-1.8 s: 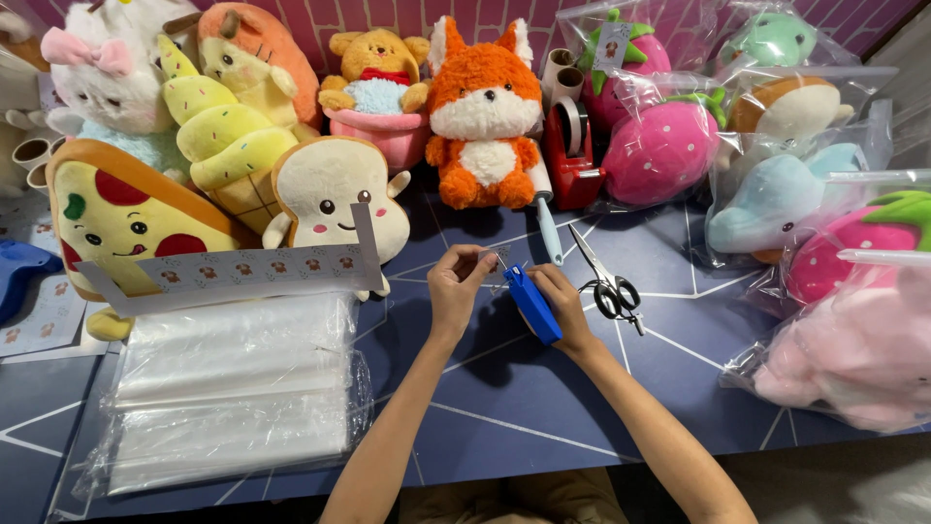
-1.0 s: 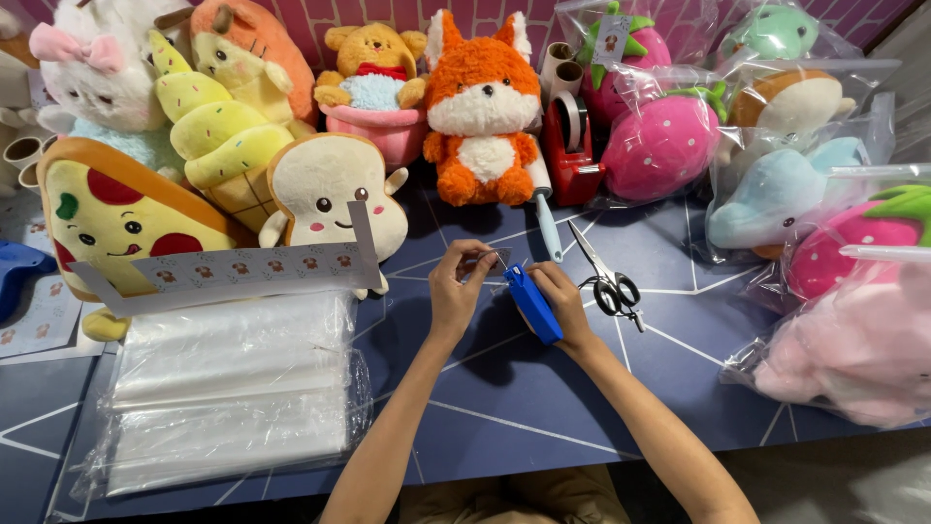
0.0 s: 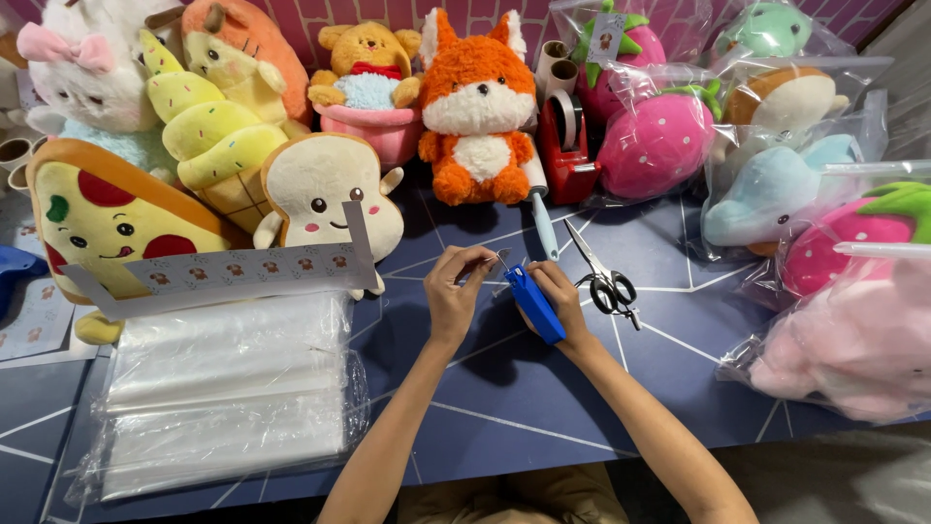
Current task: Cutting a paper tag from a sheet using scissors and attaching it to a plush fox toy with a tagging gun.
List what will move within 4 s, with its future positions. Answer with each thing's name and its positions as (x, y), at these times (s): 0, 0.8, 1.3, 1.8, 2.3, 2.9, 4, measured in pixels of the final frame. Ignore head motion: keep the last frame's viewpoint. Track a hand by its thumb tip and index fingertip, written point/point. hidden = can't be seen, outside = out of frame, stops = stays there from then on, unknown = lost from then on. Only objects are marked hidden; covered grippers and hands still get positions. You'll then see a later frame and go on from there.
orange plush fox: (479, 112) (479, 112) (479, 112) (479, 112) (479, 112) (479, 112) (480, 138)
blue tagging gun: (535, 303) (535, 305) (535, 303) (542, 293) (544, 292) (607, 259) (584, 265)
small paper tag: (493, 262) (493, 263) (493, 263) (508, 273) (507, 273) (575, 230) (555, 241)
left hand: (494, 259)/(493, 257) (492, 262)/(496, 260) (494, 261)/(498, 260) (508, 266)/(511, 259) (506, 259)/(512, 252) (486, 188)/(492, 175) (502, 51)/(488, 61)
right hand: (515, 289)/(525, 283) (513, 290)/(524, 284) (513, 290)/(525, 285) (518, 278)/(526, 284) (519, 274)/(525, 281) (579, 241)/(578, 249) (568, 240)/(577, 236)

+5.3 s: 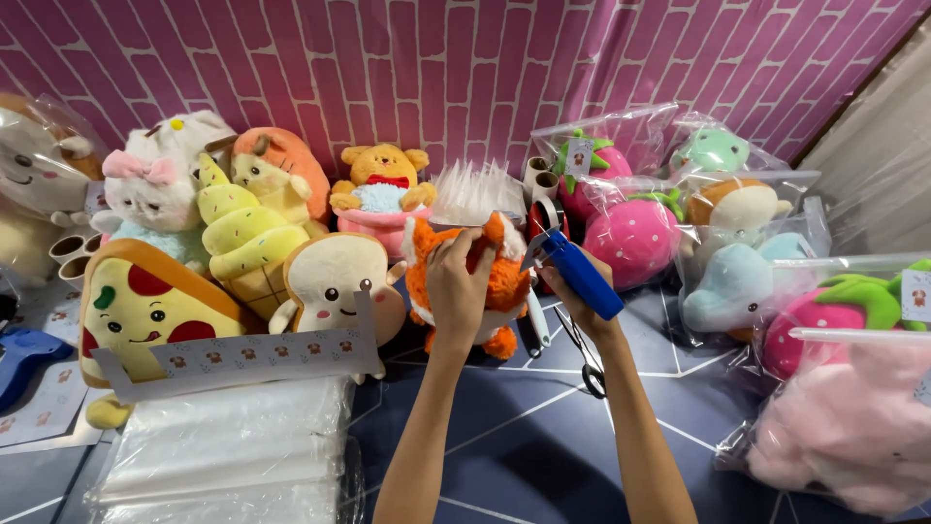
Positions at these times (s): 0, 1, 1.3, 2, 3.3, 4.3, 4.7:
blue tagging gun: (579, 274) (549, 280) (549, 278) (552, 278) (559, 276) (548, 272) (545, 272)
small paper tag: (532, 252) (510, 258) (510, 257) (512, 256) (520, 257) (506, 261) (506, 258)
left hand: (493, 248)/(482, 233) (492, 241)/(486, 226) (500, 234)/(488, 223) (491, 233)/(489, 220) (499, 239)/(496, 219) (488, 245)/(480, 225) (490, 248)/(490, 227)
right hand: (544, 267)/(544, 276) (522, 273)/(524, 270) (523, 273)/(525, 267) (525, 271)/(528, 263) (538, 273)/(542, 263) (519, 272)/(521, 279) (520, 273)/(520, 272)

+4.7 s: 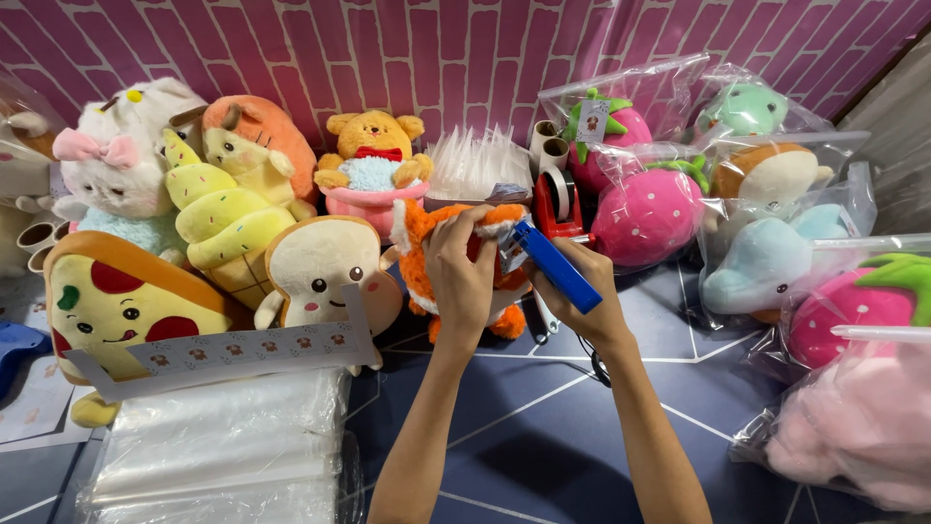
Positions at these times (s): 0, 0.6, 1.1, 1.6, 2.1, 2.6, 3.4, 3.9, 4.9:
left hand: (493, 236)/(492, 212) (493, 241)/(501, 208) (489, 246)/(510, 216) (518, 243)/(516, 219) (524, 236)/(521, 224) (517, 237)/(523, 223) (523, 239)/(533, 225) (520, 238)/(531, 220) (504, 243)/(515, 212)
right hand: (527, 267)/(526, 266) (523, 261)/(534, 257) (525, 269)/(543, 252) (518, 263)/(541, 253) (520, 263)/(544, 253) (521, 264)/(545, 249) (525, 263)/(552, 258) (523, 255)/(547, 248) (533, 260)/(542, 255)

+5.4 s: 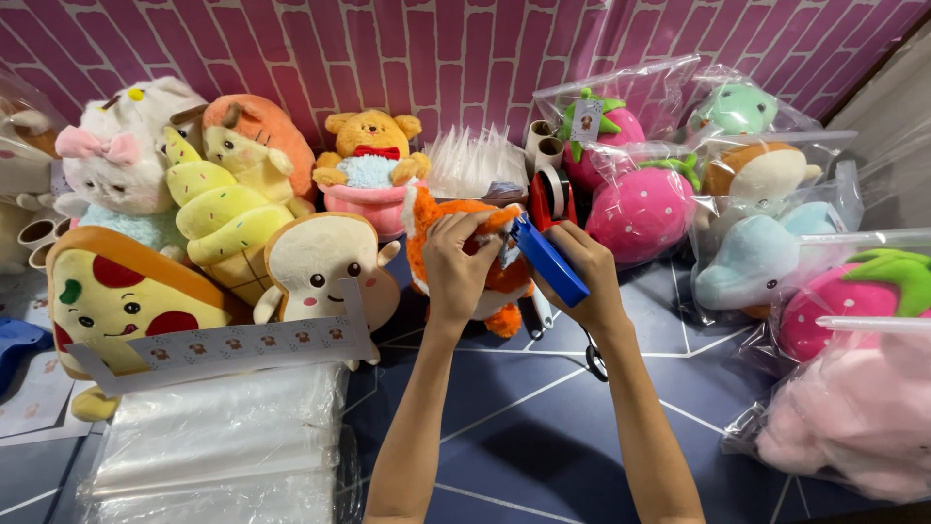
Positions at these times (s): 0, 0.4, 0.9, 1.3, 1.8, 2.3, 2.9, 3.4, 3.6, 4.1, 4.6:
blue tagging gun: (548, 261) (545, 269) (550, 267) (609, 254) (610, 257) (639, 302) (625, 294) (632, 320) stops
small paper tag: (508, 249) (486, 240) (491, 233) (468, 223) (487, 235) (497, 239) (507, 231) (511, 233) (508, 237) (516, 223) (533, 231)
left hand: (496, 236)/(500, 217) (472, 228)/(471, 211) (478, 226)/(469, 215) (446, 210)/(434, 199) (470, 218)/(459, 199) (481, 201)/(469, 212) (499, 193)/(481, 204) (498, 190)/(487, 200) (499, 193)/(492, 201) (419, 213)/(391, 182) (428, 216)/(423, 219)
right hand: (534, 258)/(536, 245) (532, 272)/(539, 251) (535, 273)/(543, 248) (580, 251)/(589, 250) (580, 268)/(592, 255) (617, 292)/(630, 277) (622, 283)/(633, 286) (577, 252)/(591, 244) (519, 232)/(525, 189) (523, 211)/(516, 212) (545, 215)/(525, 211)

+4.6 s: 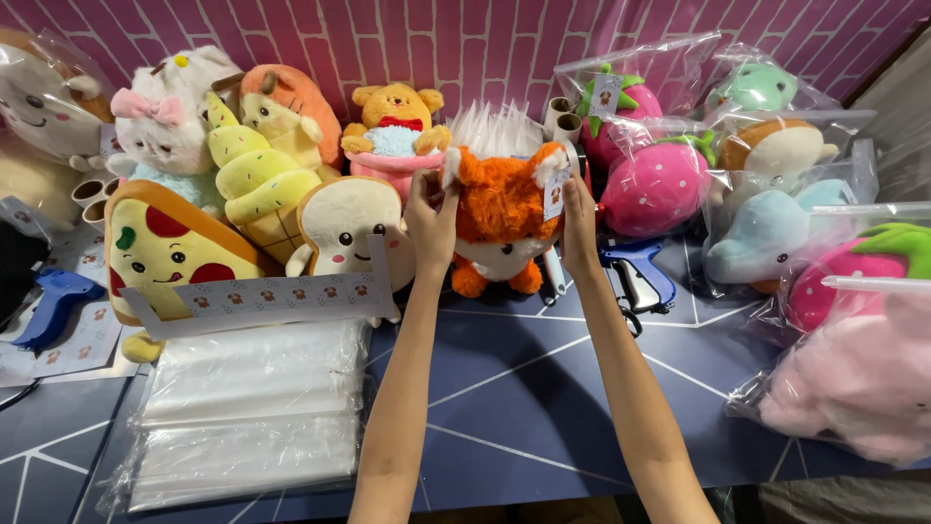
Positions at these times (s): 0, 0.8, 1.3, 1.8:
orange plush fox: (499, 218) (496, 205) (489, 204) (484, 203)
small paper tag: (553, 194) (555, 174) (553, 175) (541, 171)
left hand: (454, 177)/(448, 180) (443, 205)/(425, 189) (474, 267)/(432, 239) (469, 269)/(438, 236)
right hand: (564, 179)/(545, 176) (524, 204)/(548, 170) (516, 223)/(531, 218) (495, 251)/(519, 216)

